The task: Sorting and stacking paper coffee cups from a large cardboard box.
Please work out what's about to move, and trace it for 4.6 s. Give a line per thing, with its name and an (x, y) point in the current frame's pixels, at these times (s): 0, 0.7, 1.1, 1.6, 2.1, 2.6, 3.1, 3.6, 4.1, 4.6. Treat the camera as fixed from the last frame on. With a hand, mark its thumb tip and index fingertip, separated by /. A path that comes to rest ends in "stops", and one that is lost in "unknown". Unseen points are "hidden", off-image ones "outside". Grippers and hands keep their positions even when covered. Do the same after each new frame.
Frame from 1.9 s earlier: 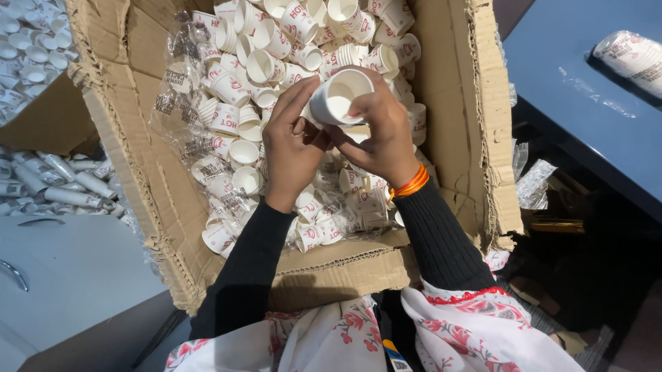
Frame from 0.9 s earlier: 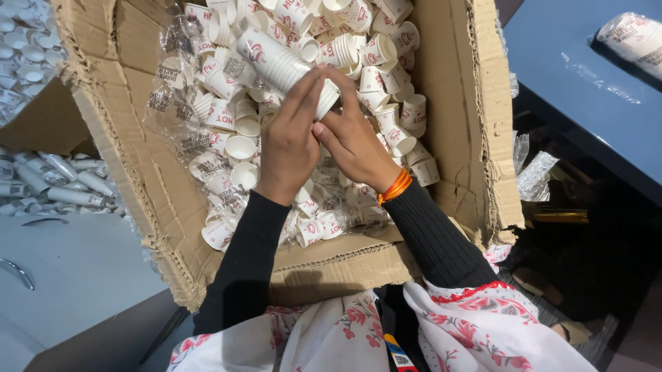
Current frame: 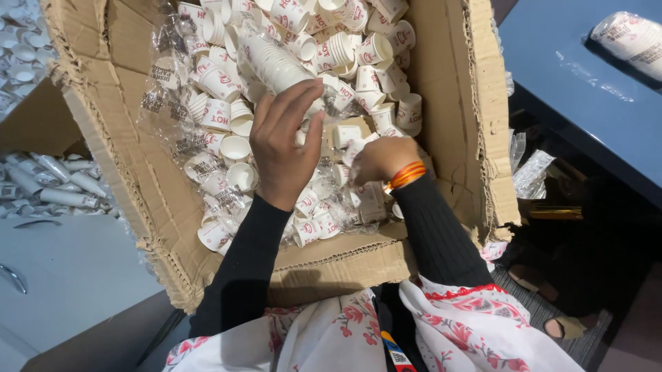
stack of paper cups in clear plastic sleeve: (277, 68) (324, 95) (315, 107) (309, 106) (327, 95) (329, 105) (336, 129) (368, 174) (372, 109) outside
short stack of paper cups: hidden (367, 70) (347, 75) (342, 82) (338, 78) hidden hidden hidden hidden hidden
left hand: (314, 114)/(317, 86) (333, 110)/(340, 45) (334, 114)/(332, 48) (329, 112)/(321, 52) (333, 114)/(327, 58) (336, 121)/(337, 69) (329, 91)/(326, 60) (338, 92)/(339, 94) (389, 120)/(378, 98) outside
right hand: (357, 189)/(358, 165) (393, 84)/(400, 38) (379, 99)/(371, 72) (370, 98)/(362, 72) (355, 106)/(333, 91) (364, 122)/(328, 108) (353, 104)/(347, 96) (353, 96)/(351, 92) (404, 83)/(408, 73) outside

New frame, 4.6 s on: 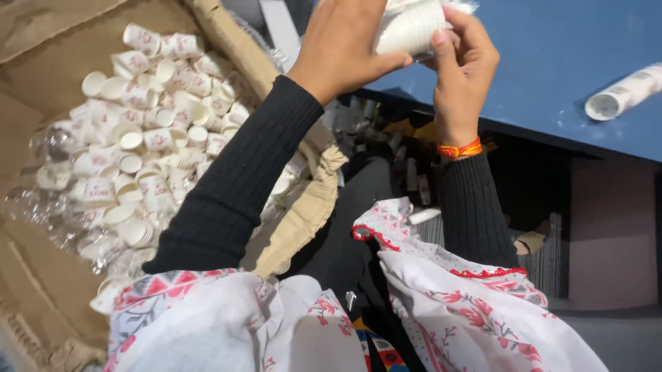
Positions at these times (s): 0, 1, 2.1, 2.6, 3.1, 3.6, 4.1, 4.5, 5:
tall stack of paper cups: hidden hidden (143, 148) (183, 162) (175, 153) (191, 153) (180, 159) (180, 160) (162, 156)
left hand: (403, 58)/outside (185, 122)/(172, 108) (160, 134)/(130, 132) (204, 166)/(177, 147) (195, 149)/(169, 132) (205, 160)/(182, 137) (203, 150)/(180, 146) (201, 157)/(180, 145) (182, 144)/(165, 145)
right hand: (438, 32)/(438, 9) (235, 133)/(220, 126) (244, 193)/(242, 173) (229, 149)/(219, 130) (192, 115)/(195, 127) (210, 128)/(207, 126) (277, 182)/(276, 177) (234, 158)/(239, 151) (247, 190)/(234, 191)

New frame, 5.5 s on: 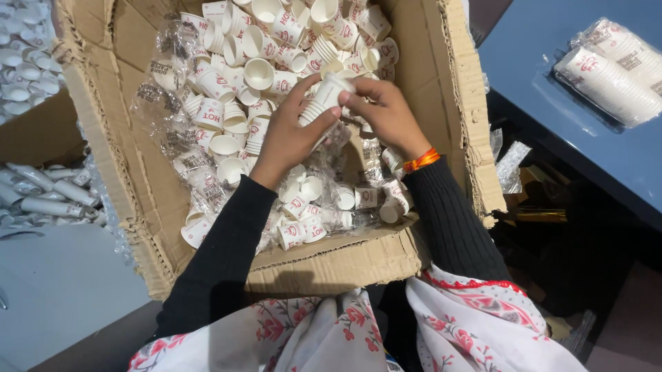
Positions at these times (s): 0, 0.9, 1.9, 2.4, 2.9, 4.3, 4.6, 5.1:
tall stack of paper cups: (322, 105) (323, 136) (327, 141) (323, 137) (327, 136) (326, 138) (321, 128) (321, 131)
left hand: (336, 110)/(320, 82) (330, 100)/(328, 88) (339, 121)/(342, 108) (334, 112)/(332, 108) (345, 123)/(332, 111) (347, 135)/(325, 83) (338, 116)/(327, 93) (338, 118)/(326, 86)
right hand: (348, 94)/(344, 99) (340, 107)/(326, 104) (358, 102)/(362, 99) (385, 132)/(383, 115) (378, 100)/(362, 93) (343, 100)/(325, 87) (359, 138)/(355, 136) (358, 93)/(351, 90)

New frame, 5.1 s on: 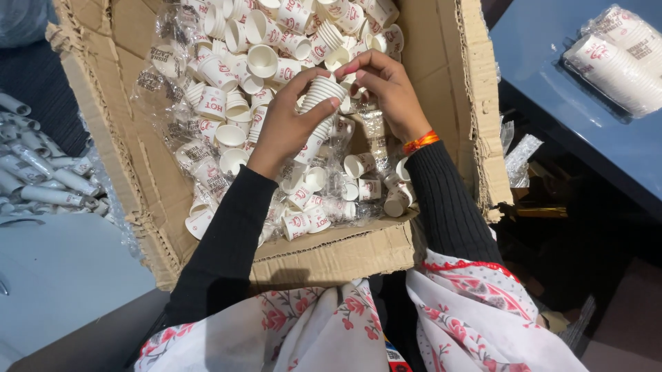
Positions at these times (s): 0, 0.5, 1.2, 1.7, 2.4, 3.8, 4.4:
tall stack of paper cups: (319, 116) (321, 107) (313, 105) (311, 109) (317, 115) (367, 99) (361, 99)
left hand: (336, 102)/(324, 68) (341, 108)/(326, 76) (334, 100)/(311, 53) (329, 114)/(304, 60) (307, 88)/(309, 79) (301, 101)/(297, 86) (314, 113)/(314, 101)
right hand: (357, 76)/(349, 73) (368, 72)/(372, 55) (351, 67)/(326, 69) (349, 85)/(348, 79) (311, 140)/(322, 55) (374, 116)/(367, 36) (358, 120)/(367, 34)

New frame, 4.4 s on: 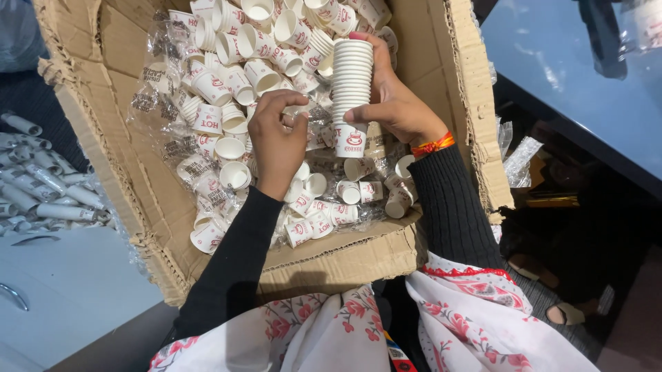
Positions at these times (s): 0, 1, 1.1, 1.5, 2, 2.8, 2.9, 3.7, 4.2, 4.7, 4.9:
tall stack of paper cups: (352, 98) (311, 82) (305, 91) (262, 96) (309, 103) (307, 104) (304, 98) (331, 132) (336, 172) (311, 171) (358, 113)
clear plastic sleeve: (313, 122) (288, 111) (287, 109) (247, 94) (305, 103) (307, 104) (304, 98) (331, 132) (336, 172) (311, 171) (358, 113)
left hand: (306, 114)/(306, 103) (301, 127)/(283, 64) (300, 127)/(281, 63) (310, 138)/(316, 77) (305, 129)/(311, 89) (310, 110)/(299, 125) (310, 112)/(297, 123) (349, 140)/(329, 84) (323, 118)/(329, 127) (323, 119)/(308, 125) (375, 109)/(348, 72)
right hand: (350, 120)/(355, 32) (320, 103)/(332, 86) (314, 116)/(324, 98) (311, 126)/(328, 134) (331, 101)/(323, 100) (327, 107)/(335, 103) (330, 121)/(324, 114) (350, 109)/(344, 103) (325, 106)/(322, 100) (324, 148)/(320, 128) (388, 114)/(392, 110)

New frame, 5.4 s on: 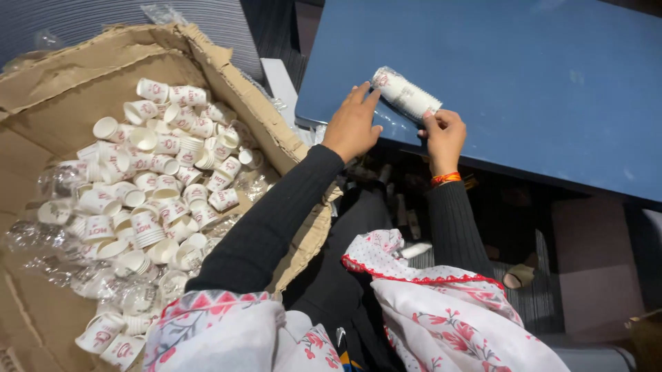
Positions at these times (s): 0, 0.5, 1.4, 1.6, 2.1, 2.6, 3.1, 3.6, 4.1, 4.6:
small stack of paper cups: hidden hidden (152, 198) (146, 198) (157, 203) (151, 218) (150, 210) (144, 224) (106, 221) (150, 226)
left hand: (380, 125)/(378, 89) (263, 116)/(252, 89) (168, 198)/(137, 179) (163, 194)/(143, 178) (165, 198)/(163, 188) (165, 207)/(147, 202) (168, 205)/(139, 189) (161, 218)/(137, 209) (123, 201)/(108, 210) (167, 219)/(125, 183)
right hand: (429, 112)/(429, 118) (306, 115)/(301, 98) (169, 212)/(148, 189) (161, 206)/(136, 187) (163, 200)/(150, 190) (255, 240)/(243, 239) (161, 194)/(165, 207) (186, 196)/(183, 191) (188, 249)/(184, 249) (161, 192)/(159, 180)

